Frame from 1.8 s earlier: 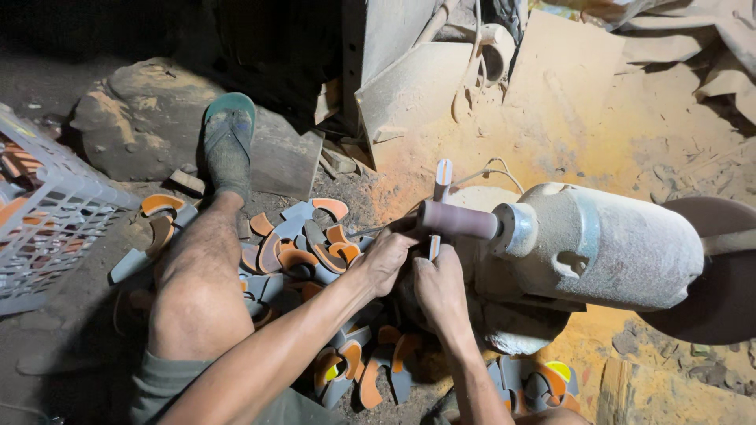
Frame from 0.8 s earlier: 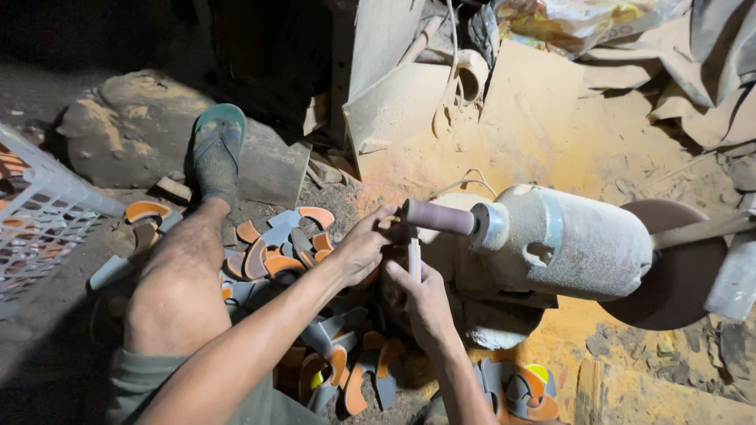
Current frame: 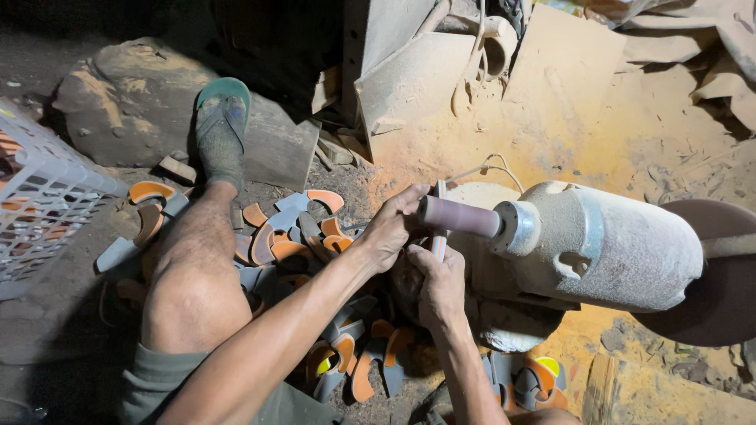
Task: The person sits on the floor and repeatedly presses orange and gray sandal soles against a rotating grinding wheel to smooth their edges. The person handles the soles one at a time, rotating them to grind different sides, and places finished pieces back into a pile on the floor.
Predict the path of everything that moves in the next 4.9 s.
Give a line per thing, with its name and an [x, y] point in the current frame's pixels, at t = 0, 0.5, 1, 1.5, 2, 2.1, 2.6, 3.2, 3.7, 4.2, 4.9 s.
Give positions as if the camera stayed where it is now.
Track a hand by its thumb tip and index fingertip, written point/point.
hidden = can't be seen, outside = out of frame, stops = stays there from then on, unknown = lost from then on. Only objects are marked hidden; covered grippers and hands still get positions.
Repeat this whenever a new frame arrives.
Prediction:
curved orange and gray sole piece: [439, 231] [434, 252] [439, 247] [442, 231] [438, 267] [435, 261] [436, 218] [442, 262] [439, 225] [439, 256] [428, 281]
left hand: [434, 217]/[444, 192] [433, 234]/[443, 220] [434, 231]/[446, 212] [439, 205]/[447, 190] [434, 251]/[443, 244] [431, 246]/[440, 243] [428, 206]/[435, 186] [428, 251]/[439, 239] [427, 194]/[443, 189] [433, 233]/[442, 227] [421, 235]/[436, 238]
right hand: [414, 249]/[417, 258] [406, 267]/[409, 284] [412, 263]/[415, 278] [417, 247]/[417, 262] [405, 288]/[409, 310] [407, 286]/[408, 303] [412, 237]/[420, 251] [411, 286]/[412, 308] [427, 247]/[434, 265] [426, 274]/[431, 280] [442, 246]/[422, 280]

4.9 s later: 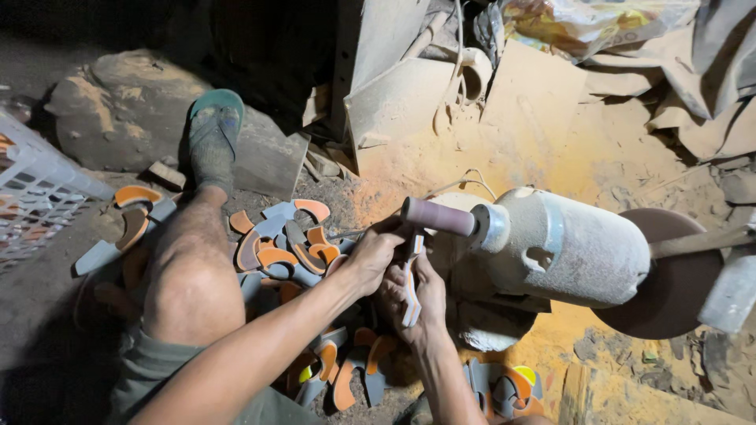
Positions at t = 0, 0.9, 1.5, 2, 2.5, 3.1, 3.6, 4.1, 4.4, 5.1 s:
curved orange and gray sole piece: [411, 279] [412, 260] [412, 277] [411, 273] [417, 245] [422, 280] [413, 261] [415, 249] [407, 269] [473, 389]
left hand: [405, 236]/[419, 239] [415, 210]/[426, 205] [420, 238]/[429, 242] [408, 231]/[417, 249] [411, 198]/[421, 199] [414, 246]/[429, 242] [409, 221]/[420, 211] [417, 208]/[423, 195] [414, 233]/[419, 229] [322, 314]/[330, 311]
right hand: [424, 246]/[406, 277] [423, 238]/[410, 259] [425, 262]/[411, 268] [429, 250]/[417, 257] [431, 236]/[421, 239] [438, 267]/[420, 269] [429, 237]/[407, 255] [417, 240]/[405, 250] [419, 251]/[399, 269] [460, 384]/[490, 392]

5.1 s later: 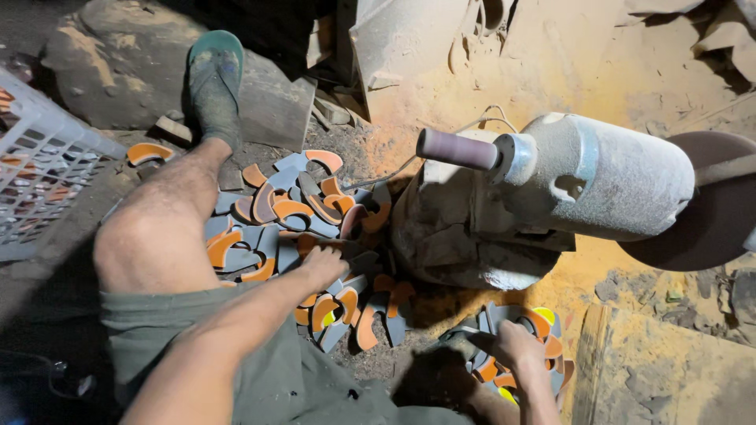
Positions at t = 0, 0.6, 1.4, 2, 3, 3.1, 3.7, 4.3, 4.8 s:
curved orange and gray sole piece: [343, 253] [417, 321] [432, 204] [430, 206] [432, 164] [434, 162] [426, 194] [430, 209] [423, 204]
left hand: [334, 272]/[342, 270] [409, 306]/[410, 287] [435, 187]/[445, 192] [434, 182]/[444, 181] [426, 133]/[431, 132] [426, 132]/[431, 130] [423, 161]/[431, 152] [433, 181]/[442, 182] [430, 183]/[438, 174]
right hand: [474, 337]/[503, 345] [430, 331]/[427, 309] [405, 244]/[410, 227] [410, 235]/[413, 218] [417, 200]/[417, 213] [421, 197]/[419, 204] [408, 215]/[409, 215] [399, 239]/[402, 235] [380, 225]/[383, 213]

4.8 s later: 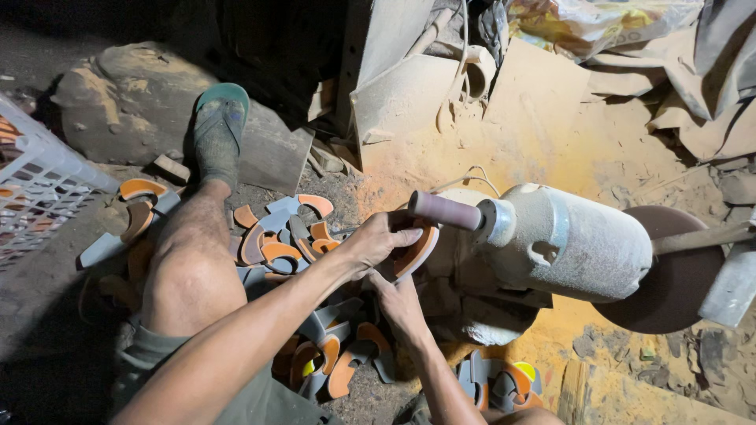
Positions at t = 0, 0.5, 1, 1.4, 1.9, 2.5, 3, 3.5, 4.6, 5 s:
curved orange and gray sole piece: [413, 253] [418, 228] [422, 202] [410, 246] [417, 257] [412, 244] [415, 202] [410, 238] [425, 259] [427, 257]
left hand: [421, 234]/[428, 226] [413, 192]/[416, 199] [415, 174]/[419, 180] [410, 214]/[417, 212] [421, 231]/[427, 233] [414, 210]/[420, 213] [410, 173]/[416, 179] [415, 201]/[426, 202] [412, 229]/[431, 226] [414, 226]/[428, 221]
right hand: [371, 271]/[374, 258] [389, 256]/[387, 257] [407, 249]/[398, 249] [381, 270]/[375, 268] [365, 278]/[365, 270] [368, 261]/[364, 261] [387, 234]/[383, 241] [367, 249]/[365, 252] [439, 272]/[439, 284] [443, 267]/[435, 273]

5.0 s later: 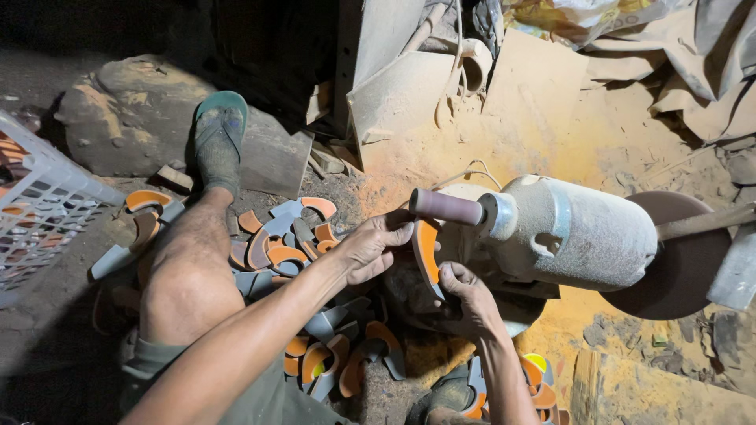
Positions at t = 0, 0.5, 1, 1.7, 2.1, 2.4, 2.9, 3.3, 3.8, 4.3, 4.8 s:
curved orange and gray sole piece: [426, 257] [424, 245] [425, 203] [425, 259] [429, 264] [430, 263] [424, 233] [429, 216] [430, 268] [426, 266] [415, 263]
left hand: [412, 227]/[426, 222] [407, 190]/[422, 197] [417, 165]/[430, 167] [415, 221]/[427, 217] [420, 232]/[438, 230] [421, 226]/[436, 228] [417, 179]/[424, 186] [419, 172]/[425, 176] [425, 226]/[439, 233] [415, 227]/[424, 241] [407, 234]/[414, 242]
right hand: [443, 267]/[436, 273] [438, 244]/[424, 271] [433, 233]/[423, 238] [440, 264]/[428, 282] [442, 279]/[428, 292] [442, 274]/[428, 286] [429, 239]/[420, 254] [429, 236]/[421, 241] [436, 276]/[420, 280] [443, 252]/[419, 262] [430, 236]/[410, 244]

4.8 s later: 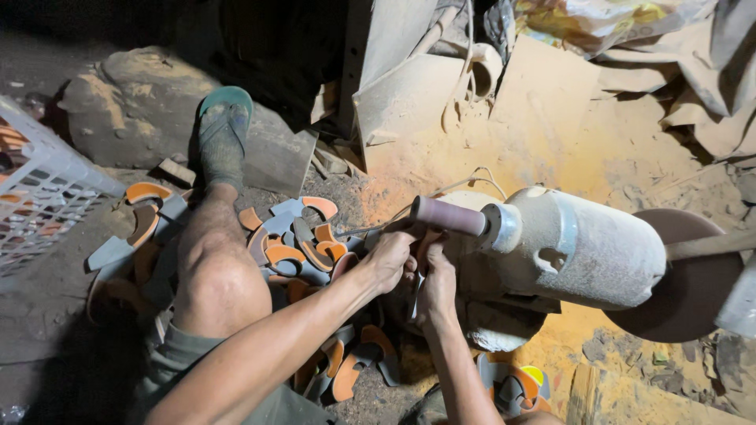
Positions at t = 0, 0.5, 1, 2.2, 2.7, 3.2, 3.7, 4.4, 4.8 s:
curved orange and gray sole piece: [419, 269] [419, 267] [428, 265] [448, 196] [448, 198] [437, 222] [437, 222] [436, 255] [441, 218]
left hand: [412, 238]/[419, 246] [416, 231]/[426, 233] [419, 235]/[425, 254] [432, 207]/[441, 199] [430, 209]/[438, 206] [418, 226]/[430, 218] [429, 217]/[441, 212] [419, 241]/[429, 246] [429, 206]/[437, 201]
right hand: [436, 242]/[415, 250] [428, 247]/[419, 250] [447, 252]/[414, 269] [423, 237]/[421, 251] [421, 239]/[421, 250] [415, 256]/[416, 269] [423, 250]/[438, 259] [434, 275]/[438, 278] [426, 247]/[435, 252]

